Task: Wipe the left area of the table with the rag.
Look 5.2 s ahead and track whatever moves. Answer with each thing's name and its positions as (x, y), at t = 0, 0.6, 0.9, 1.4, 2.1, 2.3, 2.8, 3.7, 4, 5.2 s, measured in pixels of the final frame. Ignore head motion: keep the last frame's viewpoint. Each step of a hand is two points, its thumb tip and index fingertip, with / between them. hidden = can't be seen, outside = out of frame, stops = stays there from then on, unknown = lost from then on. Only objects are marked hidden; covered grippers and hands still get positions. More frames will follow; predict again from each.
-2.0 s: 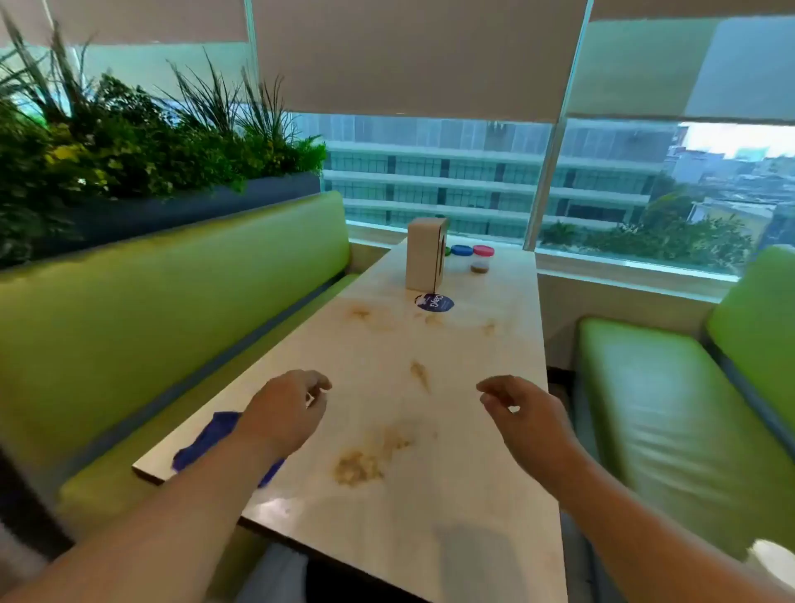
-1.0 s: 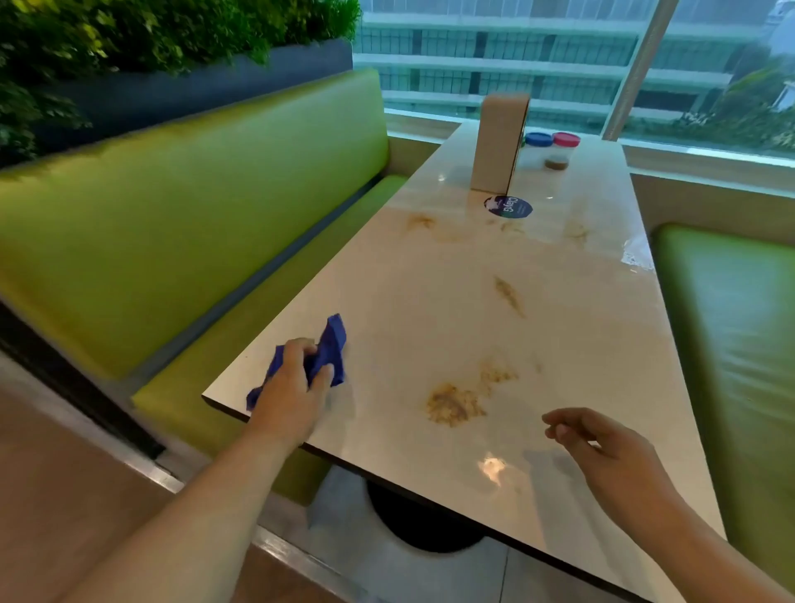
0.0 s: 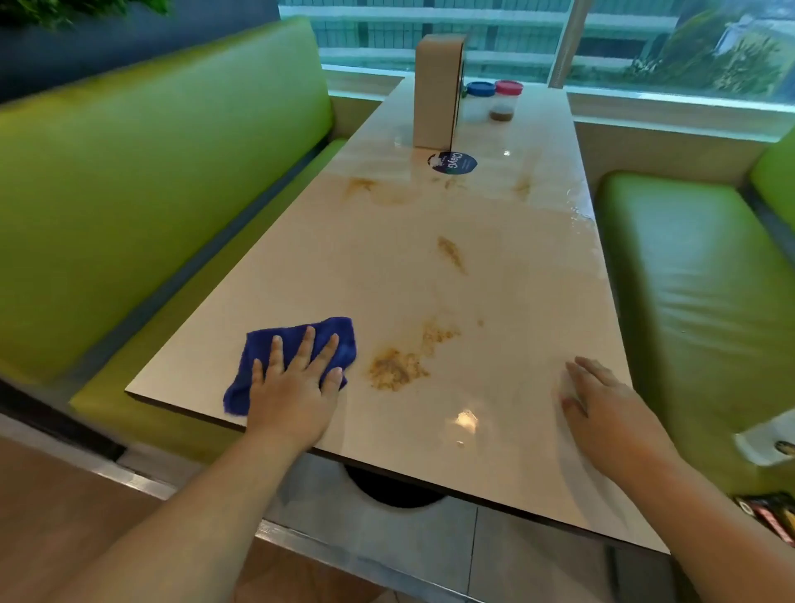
blue cleaning rag: (292, 362) (315, 358) (337, 368) (341, 366) (339, 366) (365, 385) (353, 368) (375, 388) (385, 391) (413, 396)
left hand: (338, 362)/(331, 328) (351, 365)/(350, 330) (369, 381)/(374, 345) (380, 371)/(380, 336) (374, 368)/(376, 335) (393, 400)/(400, 361) (385, 376)/(390, 341) (409, 404)/(420, 365) (423, 406)/(431, 367) (446, 414)/(458, 373)

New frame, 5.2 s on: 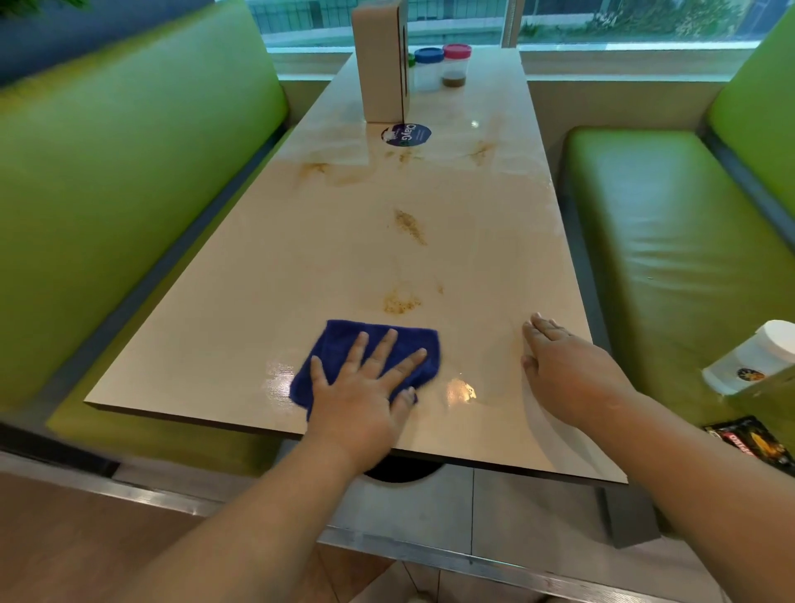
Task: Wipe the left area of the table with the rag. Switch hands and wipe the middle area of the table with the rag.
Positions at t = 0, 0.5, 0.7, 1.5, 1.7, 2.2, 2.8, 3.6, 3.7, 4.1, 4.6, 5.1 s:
blue cleaning rag: (365, 366) (399, 380) (394, 388) (447, 374) (451, 384) (296, 359) (155, 381) (294, 332) (299, 335) (343, 371) (405, 398) (493, 409)
left hand: (410, 382)/(419, 340) (412, 360)/(411, 325) (329, 345)/(342, 323) (321, 371)/(313, 335) (319, 369)/(314, 334) (154, 398)/(138, 381) (51, 416)/(47, 387) (147, 382)/(148, 354) (161, 377)/(160, 351) (221, 357)/(224, 333) (318, 346)/(316, 323) (388, 372)/(362, 334)
right hand: (527, 347)/(527, 312) (506, 328)/(505, 310) (363, 380)/(350, 333) (399, 397)/(389, 347) (424, 402)/(400, 362) (264, 366)/(243, 339) (116, 399)/(91, 379) (265, 341)/(250, 312) (265, 346)/(253, 313) (310, 383)/(293, 347) (381, 407)/(354, 367) (470, 417)/(437, 379)

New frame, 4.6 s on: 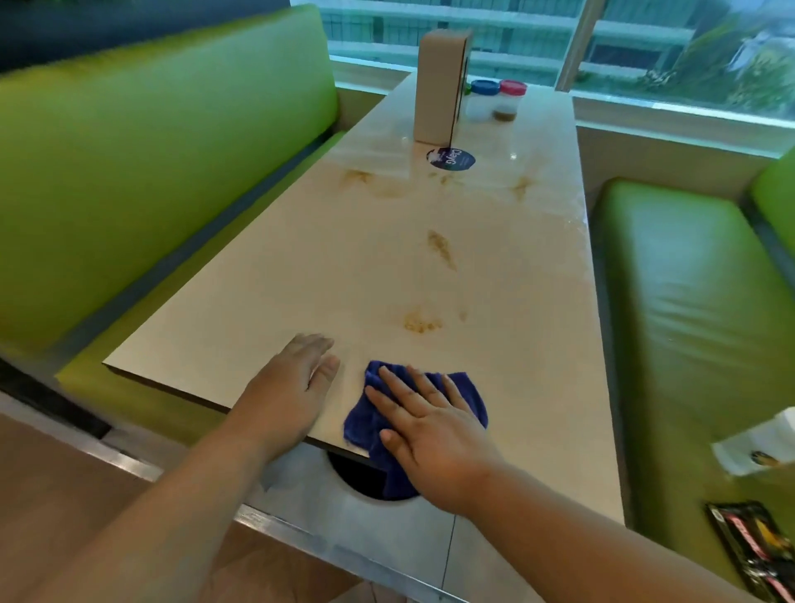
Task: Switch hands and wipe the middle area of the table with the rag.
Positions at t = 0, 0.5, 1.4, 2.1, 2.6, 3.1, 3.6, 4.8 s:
blue cleaning rag: (414, 419) (500, 447) (563, 399) (560, 389) (560, 317) (536, 321) (511, 315) (427, 307)
left hand: (337, 351)/(337, 328) (400, 389)/(379, 346) (467, 412)/(411, 365) (468, 417)/(408, 362) (470, 412)/(405, 362) (424, 363)/(350, 337) (427, 360)/(351, 334) (409, 363)/(323, 332)
right hand: (389, 423)/(367, 378) (476, 450)/(447, 405) (540, 398)/(516, 361) (541, 397)/(512, 362) (534, 317)/(522, 288) (508, 339)/(485, 298) (489, 322)/(458, 303) (409, 318)/(374, 300)

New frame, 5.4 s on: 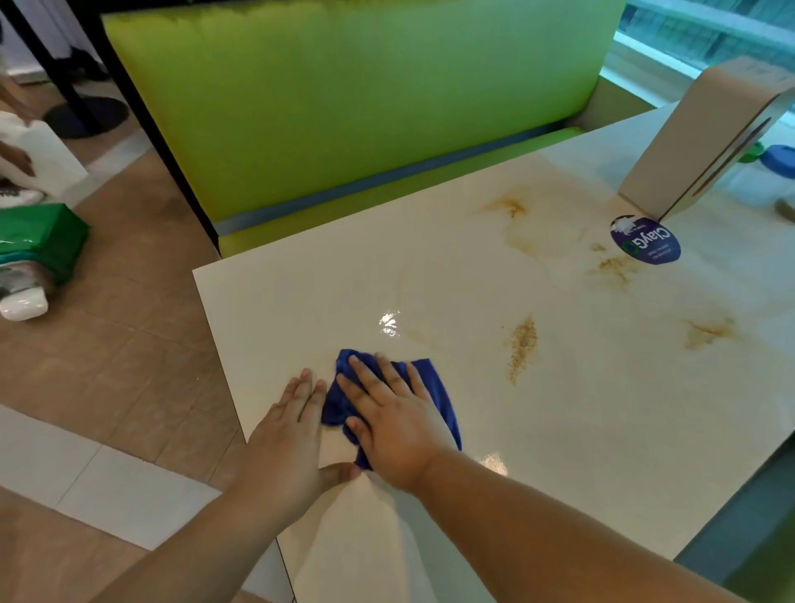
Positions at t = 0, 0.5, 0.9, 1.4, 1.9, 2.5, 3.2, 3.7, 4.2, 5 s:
blue cleaning rag: (391, 405) (420, 397) (446, 433) (519, 478) (610, 491) (642, 460) (676, 438) (638, 398) (563, 385) (548, 365)
left hand: (375, 461)/(322, 363) (360, 470)/(316, 366) (373, 458)/(318, 365) (369, 456)/(321, 369) (471, 489)/(434, 387) (471, 491)/(433, 386) (546, 443)/(483, 359) (550, 447)/(481, 357) (510, 440)/(450, 349) (481, 432)/(421, 351)
right hand: (352, 409)/(343, 366) (384, 398)/(380, 353) (409, 432)/(407, 383) (485, 472)/(474, 422) (568, 478)/(570, 427) (603, 443)/(608, 399) (641, 434)/(625, 387) (609, 399)/(578, 361) (534, 388)/(509, 346) (519, 366)/(499, 329)

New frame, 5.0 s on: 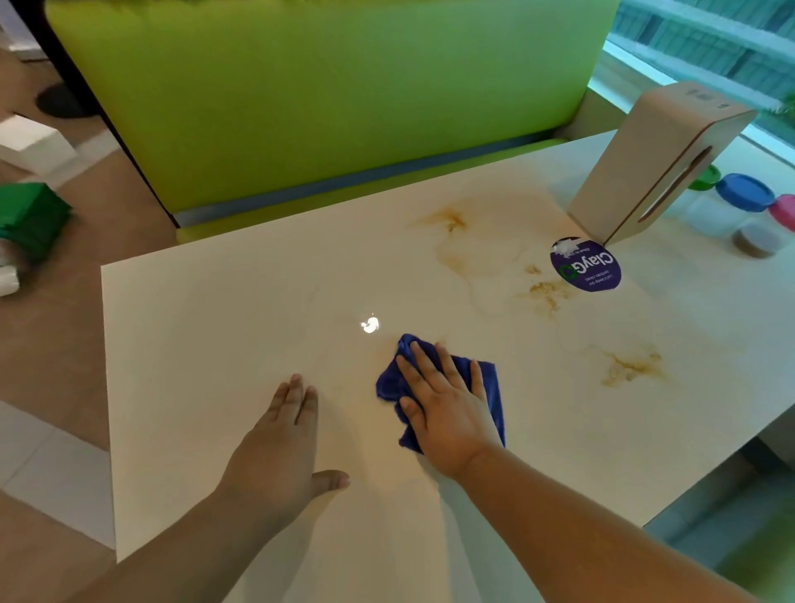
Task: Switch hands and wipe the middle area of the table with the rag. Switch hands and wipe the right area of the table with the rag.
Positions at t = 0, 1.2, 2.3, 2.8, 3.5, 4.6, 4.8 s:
blue cleaning rag: (442, 393) (428, 354) (372, 395) (329, 377) (268, 421) (311, 321) (278, 292)
left hand: (356, 460)/(309, 369) (325, 411)/(266, 331) (292, 379)/(263, 336) (367, 380)/(350, 331) (316, 446)/(304, 376) (351, 329)/(343, 289) (317, 287)/(301, 255)
right hand: (408, 392)/(402, 351) (388, 356)/(394, 316) (338, 400)/(321, 360) (462, 349)/(454, 324) stops

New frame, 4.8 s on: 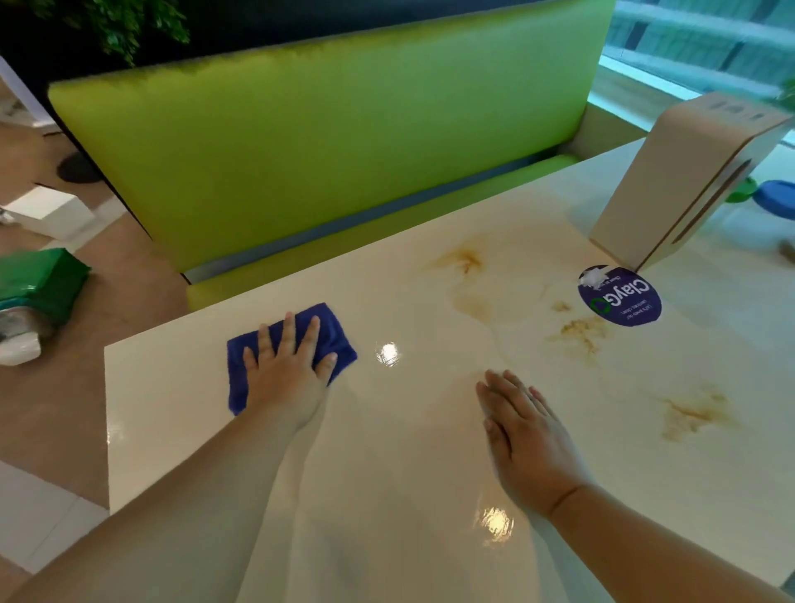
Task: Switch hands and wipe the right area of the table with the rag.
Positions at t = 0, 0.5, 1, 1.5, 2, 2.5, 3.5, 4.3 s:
blue cleaning rag: (288, 358) (285, 322) (321, 312) (413, 396) (434, 390) (504, 427) (514, 443) (569, 522)
left hand: (329, 349)/(310, 315) (332, 310)/(300, 284) (366, 305)/(343, 277) (451, 393)/(438, 349) (342, 402)/(335, 362) (318, 435)/(320, 397) (302, 490)/(312, 451) (254, 515)/(270, 486)
right hand: (492, 417)/(479, 384) (493, 417)/(480, 382) (492, 416)/(479, 381) (506, 401)/(489, 368) (382, 401)/(382, 353) (465, 429)/(452, 379) (466, 435)/(464, 388) (519, 519)/(510, 454)

